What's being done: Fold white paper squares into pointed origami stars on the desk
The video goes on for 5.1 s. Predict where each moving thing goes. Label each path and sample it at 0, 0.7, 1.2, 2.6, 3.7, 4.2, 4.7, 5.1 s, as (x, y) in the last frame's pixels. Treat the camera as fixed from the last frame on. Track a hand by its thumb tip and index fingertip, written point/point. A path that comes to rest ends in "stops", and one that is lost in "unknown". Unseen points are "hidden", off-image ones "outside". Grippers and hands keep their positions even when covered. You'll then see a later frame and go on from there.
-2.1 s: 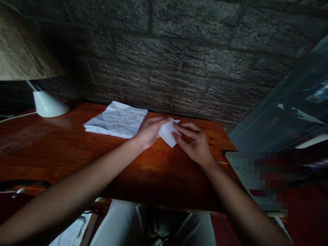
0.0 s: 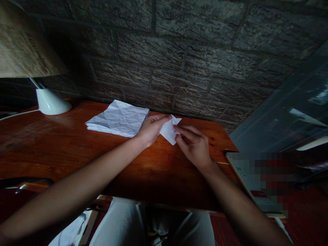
left hand: (175, 116)/(174, 120) (177, 117)/(175, 119) (177, 117)/(175, 119) (176, 117)/(173, 118) (178, 119)/(175, 121) (180, 126)/(177, 124) (181, 125)/(178, 126) (177, 117)/(174, 122)
right hand: (177, 134)/(169, 127) (176, 136)/(167, 128) (175, 136)/(167, 129) (177, 129)/(173, 126) (173, 131)/(175, 129) (174, 132)/(175, 129) (174, 130)/(175, 133) (175, 129)/(175, 135)

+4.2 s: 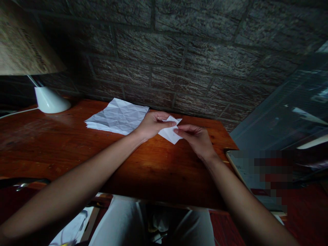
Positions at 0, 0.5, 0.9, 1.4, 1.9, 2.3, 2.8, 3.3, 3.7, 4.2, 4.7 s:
folded white origami paper: (171, 131) (172, 132) (171, 130) (179, 131) (183, 137) (180, 133) (180, 134) (180, 136) (179, 136) (181, 131) (182, 131)
left hand: (179, 124)/(176, 122) (181, 123)/(177, 124) (177, 115)/(174, 120) (176, 127)/(171, 120) (179, 134)/(179, 131) (178, 128)/(177, 127) (178, 127)/(177, 127) (179, 129)/(178, 130) (181, 129)/(179, 130) (177, 122)/(176, 126) (177, 128)/(178, 127)
right hand: (174, 130)/(175, 128) (174, 129)/(175, 132) (175, 128)/(175, 133) (181, 123)/(182, 124) (182, 124)/(181, 123) (184, 121)/(184, 120) (179, 126)/(179, 126) (181, 124)/(179, 130) (179, 125)/(177, 130) (182, 122)/(180, 126) (184, 120)/(181, 125)

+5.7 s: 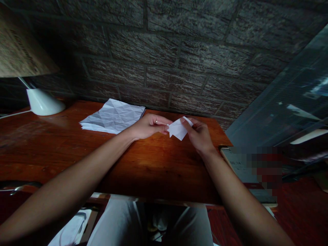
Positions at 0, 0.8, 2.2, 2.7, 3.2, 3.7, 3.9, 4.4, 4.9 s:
folded white origami paper: (178, 128) (175, 118) (179, 119) (171, 130) (170, 130) (170, 130) (170, 130) (167, 131) (165, 134)
left hand: (171, 131)/(175, 125) (168, 122)/(169, 118) (174, 126)/(174, 122) (170, 119)/(168, 114) (173, 121)/(170, 117) (174, 121)/(171, 118) (174, 120)/(170, 116) (174, 122)/(170, 119) (174, 121)/(170, 121)
right hand: (180, 118)/(178, 121) (173, 127)/(172, 125) (180, 117)/(186, 108) (169, 128)/(171, 130) (168, 130)/(171, 131) (173, 123)/(172, 131) (173, 123)/(171, 130) (169, 128)/(168, 130) (167, 131)/(168, 132)

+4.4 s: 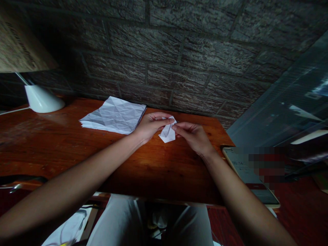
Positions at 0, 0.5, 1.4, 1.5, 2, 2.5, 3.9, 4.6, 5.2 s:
folded white origami paper: (169, 131) (167, 133) (171, 131) (171, 130) (172, 130) (171, 130) (171, 129) (178, 125) (177, 126)
left hand: (176, 121)/(172, 117) (177, 119)/(172, 120) (174, 120)/(173, 117) (174, 119)/(173, 117) (176, 121)/(176, 119) (177, 121)/(177, 118) (176, 120)/(176, 118) (182, 127)/(176, 125) (181, 122)/(173, 129)
right hand: (172, 127)/(170, 129) (169, 130)/(170, 131) (174, 124)/(174, 122) (175, 122)/(175, 123) (177, 123)/(177, 126) (176, 122)/(175, 127) (175, 125)/(174, 127) (180, 119)/(181, 121) (179, 121)/(181, 120)

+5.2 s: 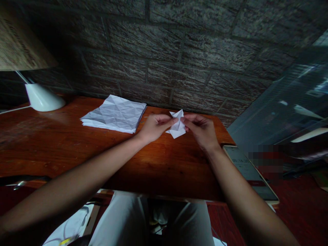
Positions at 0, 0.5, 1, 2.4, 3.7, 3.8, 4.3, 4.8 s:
left hand: (181, 120)/(174, 127) (181, 121)/(174, 126) (180, 120)/(172, 127) (178, 121)/(173, 125) (177, 128)/(175, 123) (176, 128)/(175, 123) (177, 126)/(176, 122) (176, 128)/(175, 120)
right hand: (180, 119)/(182, 118) (178, 121)/(180, 119) (175, 124)/(180, 119) (173, 125)/(178, 119) (177, 121)/(180, 116) stops

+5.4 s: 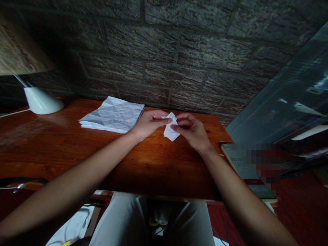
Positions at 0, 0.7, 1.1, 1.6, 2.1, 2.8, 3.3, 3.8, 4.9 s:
folded white origami paper: (171, 126) (169, 128) (170, 126) (170, 116) (175, 121) (172, 122) (171, 122) (171, 123) (167, 127)
left hand: (174, 121)/(171, 118) (175, 118)/(171, 120) (175, 124)/(171, 122) (167, 114)/(163, 105) (174, 118)/(172, 118) (173, 116)/(172, 118) (173, 115)/(171, 119) (175, 116)/(173, 117) (172, 120)/(171, 120)
right hand: (169, 126)/(175, 119) (168, 127)/(171, 124) (170, 126)/(171, 122) (173, 120)/(178, 116) (178, 117)/(183, 114) (177, 117)/(176, 116) (174, 119)/(175, 115) (176, 117)/(175, 118) (173, 123)/(171, 124)

